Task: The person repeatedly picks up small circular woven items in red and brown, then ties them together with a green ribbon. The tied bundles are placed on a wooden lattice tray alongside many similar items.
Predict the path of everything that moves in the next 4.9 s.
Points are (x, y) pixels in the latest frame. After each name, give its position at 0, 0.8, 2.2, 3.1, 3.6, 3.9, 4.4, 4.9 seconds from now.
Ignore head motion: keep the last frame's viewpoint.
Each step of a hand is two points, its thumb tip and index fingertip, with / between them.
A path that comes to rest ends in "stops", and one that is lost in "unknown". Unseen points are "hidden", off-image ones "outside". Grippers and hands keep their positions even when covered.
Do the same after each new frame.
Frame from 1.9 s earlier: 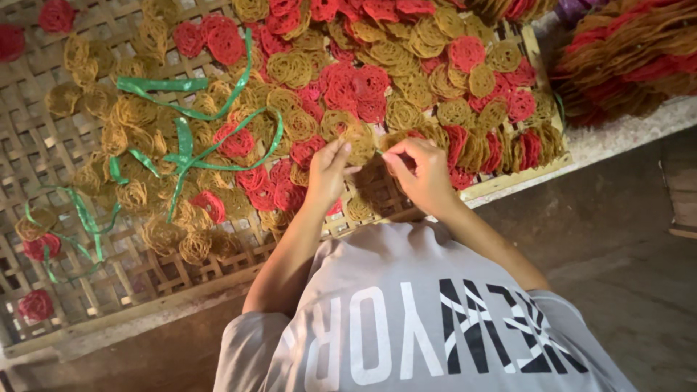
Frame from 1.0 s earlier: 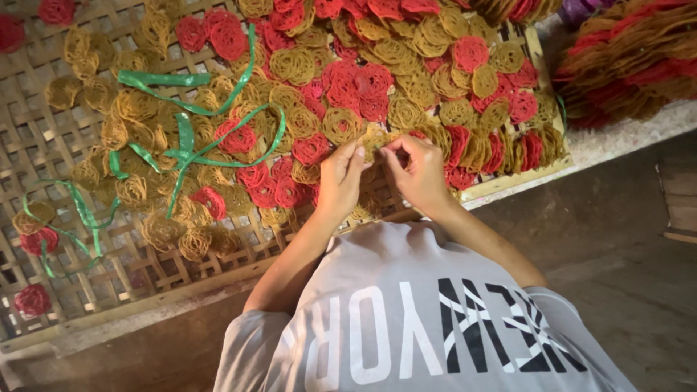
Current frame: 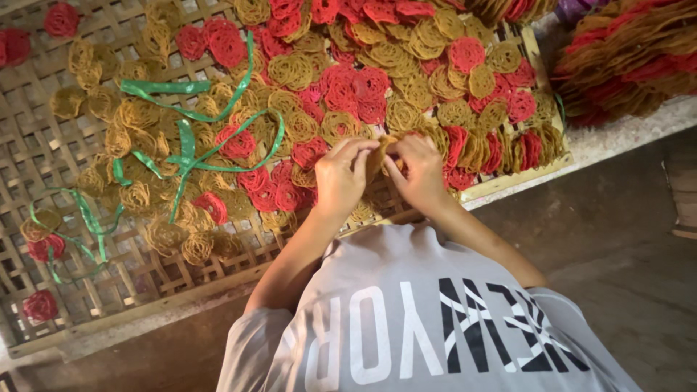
brown woven disc: (339, 127) (347, 136) (383, 159) hidden hidden hidden hidden hidden
red woven disc: (371, 111) (371, 111) (371, 111) (359, 131) (376, 143) (377, 147) (380, 156) (380, 155)
left hand: (367, 150)/(373, 143) (341, 141)/(327, 119) (388, 147)/(384, 138) (346, 132)/(347, 124) (362, 146)/(369, 138) (369, 144)/(373, 138) (365, 106)/(363, 90) (332, 86)/(324, 73)
right hand: (387, 156)/(389, 149) (389, 147)/(382, 148) (392, 154)/(393, 146) (374, 143)/(379, 142) (380, 145)/(384, 143) (383, 149)/(389, 143) (390, 147)/(387, 149) (387, 141)/(384, 140)

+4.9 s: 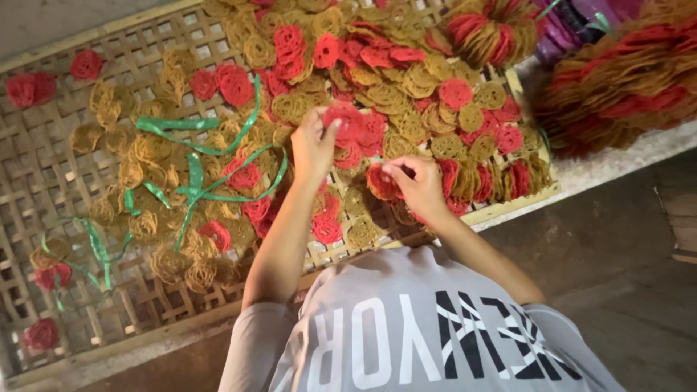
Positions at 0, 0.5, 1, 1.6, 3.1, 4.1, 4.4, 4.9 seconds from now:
string of red and brown woven discs on green ribbon: (472, 182) (477, 179) (472, 176) (473, 177) (440, 172) (411, 151) stops
red woven disc: (342, 120) (351, 159) (351, 158) (369, 161) hidden hidden hidden hidden
left hand: (337, 120)/(331, 109) (347, 157)/(349, 140) (352, 162)/(346, 141) (369, 178)/(372, 149) (349, 172)/(357, 169) (281, 144)/(287, 150) (288, 139)/(297, 142) (312, 61)/(330, 71)
right hand: (387, 168)/(385, 168) (377, 166)/(380, 169) (376, 172)/(381, 174) (376, 171)/(384, 172) (537, 122)/(546, 125) (536, 141)/(533, 145) (533, 135)/(531, 138) (575, 91)/(571, 96)

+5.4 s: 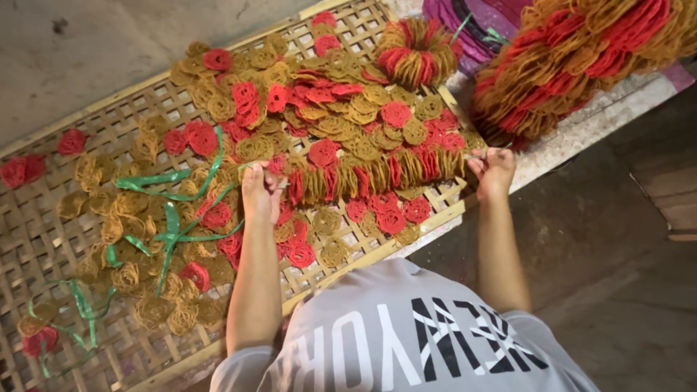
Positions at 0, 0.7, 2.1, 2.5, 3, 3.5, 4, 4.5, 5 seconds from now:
string of red and brown woven discs on green ribbon: (376, 175) (383, 183) (370, 199) (378, 182) (386, 193) (374, 205) (381, 208) (378, 202) (371, 200)
left hand: (255, 162)/(263, 164) (398, 155)/(405, 159) (383, 157)/(388, 152) (346, 158)/(343, 146) (351, 155)/(362, 154) (377, 178)/(389, 183) (389, 172)/(392, 170) (383, 179)/(391, 166) (373, 183)/(378, 176)
right hand: (493, 139)/(495, 143) (402, 141)/(402, 136) (394, 172)/(386, 170) (410, 192)/(409, 190) (437, 187)/(436, 187) (412, 174)/(408, 174) (399, 174)/(402, 165) (403, 169)/(403, 167) (385, 173)/(391, 168)

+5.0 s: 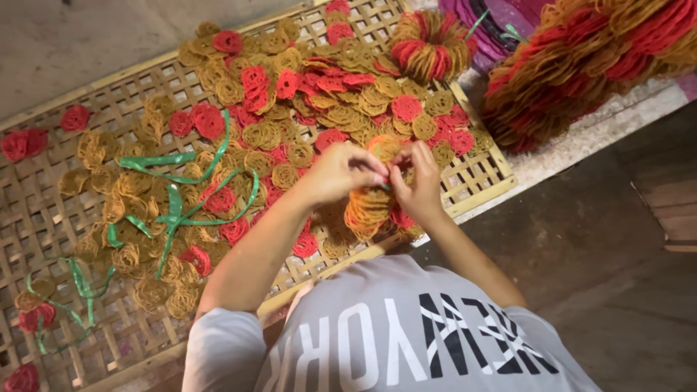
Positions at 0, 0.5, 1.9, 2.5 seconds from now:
string of red and brown woven discs on green ribbon: (376, 193) (369, 191) (362, 180) (331, 187)
left hand: (379, 176)/(384, 169) (383, 162)/(390, 154) (306, 149)/(355, 153) (279, 147)/(340, 155)
right hand: (391, 166)/(398, 161) (389, 176)/(394, 171) (402, 183)/(414, 143) (404, 179)/(402, 154)

